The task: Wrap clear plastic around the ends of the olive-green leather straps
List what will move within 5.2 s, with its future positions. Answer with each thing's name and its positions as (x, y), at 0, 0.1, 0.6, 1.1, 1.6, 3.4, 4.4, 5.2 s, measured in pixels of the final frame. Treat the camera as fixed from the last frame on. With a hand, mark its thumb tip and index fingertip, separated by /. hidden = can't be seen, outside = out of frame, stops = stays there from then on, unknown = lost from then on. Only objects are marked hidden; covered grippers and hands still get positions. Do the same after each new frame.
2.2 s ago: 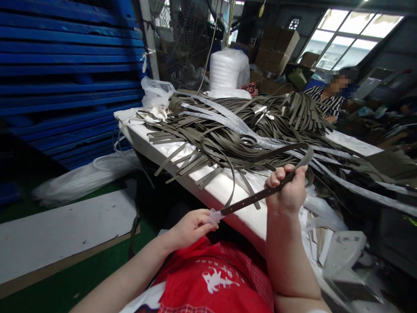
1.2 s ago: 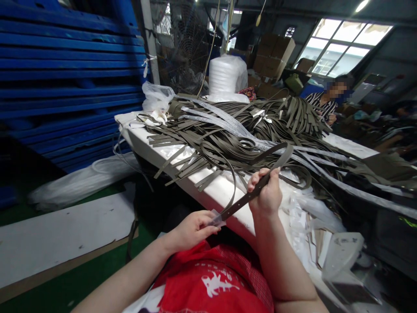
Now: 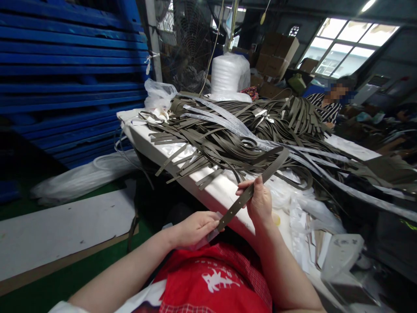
olive-green leather strap: (243, 199) (243, 201) (249, 195) (251, 204) (250, 199) (256, 195) (259, 194) (252, 185)
olive-green leather strap: (233, 172) (233, 172) (231, 173) (230, 175) (224, 176) (226, 174) (234, 182) (245, 177)
clear plastic sleeve: (212, 232) (213, 235) (215, 206) (215, 205) (209, 208) (176, 237) (197, 243) (214, 224)
left hand: (220, 222)/(226, 233) (221, 223)/(227, 234) (216, 203)/(223, 212) (216, 211)/(223, 208) (207, 203)/(212, 202) (142, 204)/(144, 207) (220, 215)/(213, 230) (220, 212)/(213, 226)
right hand: (261, 177)/(239, 186) (261, 177)/(239, 187) (225, 200)/(216, 197) (207, 216)/(208, 217) (210, 209)/(208, 209) (222, 203)/(219, 208) (236, 200)/(234, 209) (232, 189)/(228, 201)

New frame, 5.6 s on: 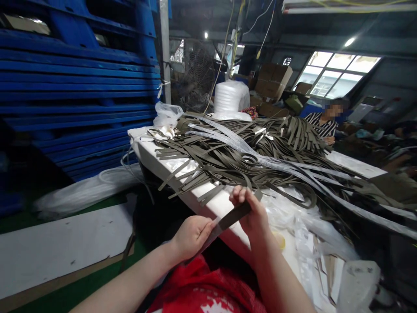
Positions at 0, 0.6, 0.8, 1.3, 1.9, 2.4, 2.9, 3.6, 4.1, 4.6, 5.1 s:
olive-green leather strap: (237, 214) (225, 213) (228, 213) (226, 220) (235, 213) (225, 229) (224, 222) (239, 208) (237, 214) (236, 217) (241, 219)
olive-green leather strap: (241, 204) (237, 198) (243, 194) (229, 214) (238, 203) (227, 229) (226, 222) hidden hidden hidden hidden
clear plastic sleeve: (208, 239) (201, 234) (199, 238) (204, 241) (218, 223) (176, 251) (209, 230) (214, 227) (216, 229) (219, 228) (222, 230)
left hand: (214, 221)/(207, 237) (202, 223)/(198, 238) (200, 226)/(196, 240) (212, 223)/(204, 238) (218, 219)/(214, 231) (189, 236)/(176, 254) (209, 224)/(204, 241) (214, 221)/(210, 234) (216, 222)/(211, 236) (217, 224)/(211, 238) (223, 222)/(218, 237)
right hand: (243, 192)/(237, 205) (240, 189)/(233, 198) (245, 186)/(239, 193) (234, 199)/(228, 201) (229, 202)/(224, 213) (261, 193)/(257, 199) (229, 206)/(218, 217) (227, 205)/(209, 215) (241, 200)/(222, 206) (248, 197)/(230, 201) (255, 197)/(247, 207)

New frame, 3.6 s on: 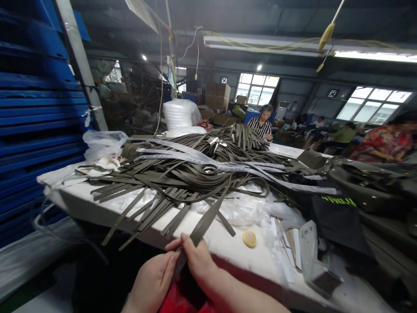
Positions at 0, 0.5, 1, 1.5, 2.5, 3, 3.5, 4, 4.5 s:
olive-green leather strap: (202, 228) (201, 235) (200, 239) (205, 239) (231, 161) (221, 169) (222, 178) (208, 200) (204, 215)
olive-green leather strap: hidden hidden hidden hidden (232, 146) (223, 155) (204, 190) (180, 236) (179, 234)
clear plastic sleeve: (179, 263) (182, 264) (185, 261) (188, 262) (175, 238) (172, 244) (172, 248) (181, 251) (195, 251)
left hand: (176, 257)/(177, 274) (180, 256)/(178, 276) (181, 257)/(179, 278) (187, 253)/(186, 273) (209, 175)/(210, 194) (214, 162)/(213, 183) (217, 171)/(215, 189) (219, 155)/(222, 181) (219, 158)/(222, 183)
right hand: (185, 232)/(170, 251) (200, 219)/(184, 234) (206, 213)/(192, 224) (212, 210)/(209, 224) (215, 154)/(197, 170) (217, 141)/(198, 162) (254, 118)/(229, 127) (261, 78)/(216, 114) (234, 109)/(210, 127)

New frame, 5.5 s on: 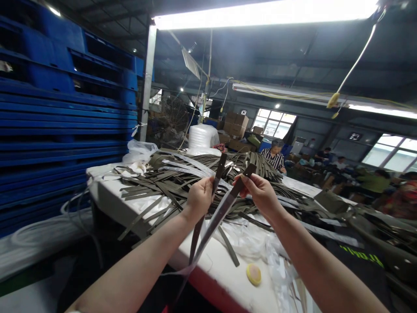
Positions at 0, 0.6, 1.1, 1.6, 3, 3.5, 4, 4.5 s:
olive-green leather strap: (218, 216) (224, 221) (221, 220) (221, 219) (248, 232) (251, 231) (245, 239) (236, 242)
olive-green leather strap: (199, 224) (206, 229) (209, 228) (203, 229) (213, 235) (215, 234) (211, 234) (217, 245)
clear plastic sleeve: (205, 242) (209, 252) (209, 249) (207, 249) (238, 261) (237, 262) (236, 266) (228, 259)
left hand: (214, 177)/(214, 193) (234, 193)/(229, 200) (239, 187)/(235, 195) (238, 193)/(232, 198) (237, 193)/(234, 206) (236, 189)/(238, 205) (235, 184)/(235, 199) (235, 190)/(231, 192)
right hand: (241, 177)/(235, 182) (239, 179)/(234, 185) (239, 177)/(234, 179) (244, 174)/(237, 179) (244, 171)/(241, 176) (247, 173)/(244, 183) (237, 186)/(239, 194) (228, 197)/(232, 202)

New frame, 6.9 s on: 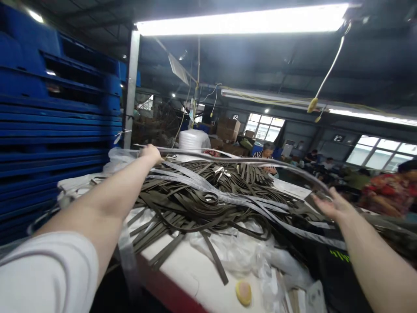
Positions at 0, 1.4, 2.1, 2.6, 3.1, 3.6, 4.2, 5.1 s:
clear plastic sleeve: hidden (202, 286) (194, 275) (189, 299) outside outside outside outside
left hand: (172, 162)/(162, 157) (202, 265)/(209, 267) (193, 255)/(193, 252) (202, 282)/(198, 292) outside outside outside (192, 293)/(190, 303)
right hand: (320, 194)/(309, 194) (200, 310)/outside (235, 298)/(237, 289) (240, 295)/(243, 284) (203, 304)/(206, 305) outside (221, 268)/(224, 261) outside

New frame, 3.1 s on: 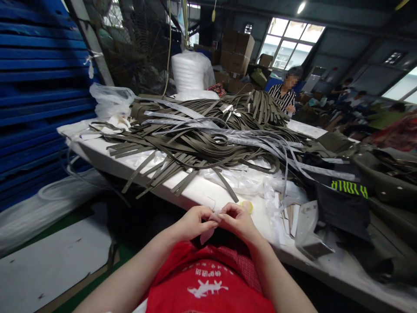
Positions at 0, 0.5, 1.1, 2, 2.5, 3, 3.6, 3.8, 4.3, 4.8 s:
clear plastic sleeve: (210, 228) (212, 229) (212, 227) (202, 226) (151, 282) (144, 280) (192, 221) (183, 214) (185, 194) (211, 197)
left hand: (217, 225)/(215, 228) (223, 227)/(213, 233) (221, 227)/(215, 234) (208, 209)/(207, 215) unknown
right hand: (218, 217)/(221, 217) (218, 224)/(218, 222) (232, 194)/(233, 189) (204, 264)/(211, 270) (189, 259)/(188, 261) (187, 239)/(184, 243) (210, 223)/(207, 217) (202, 214)/(200, 211) (207, 194)/(207, 199) (212, 200)/(215, 189)

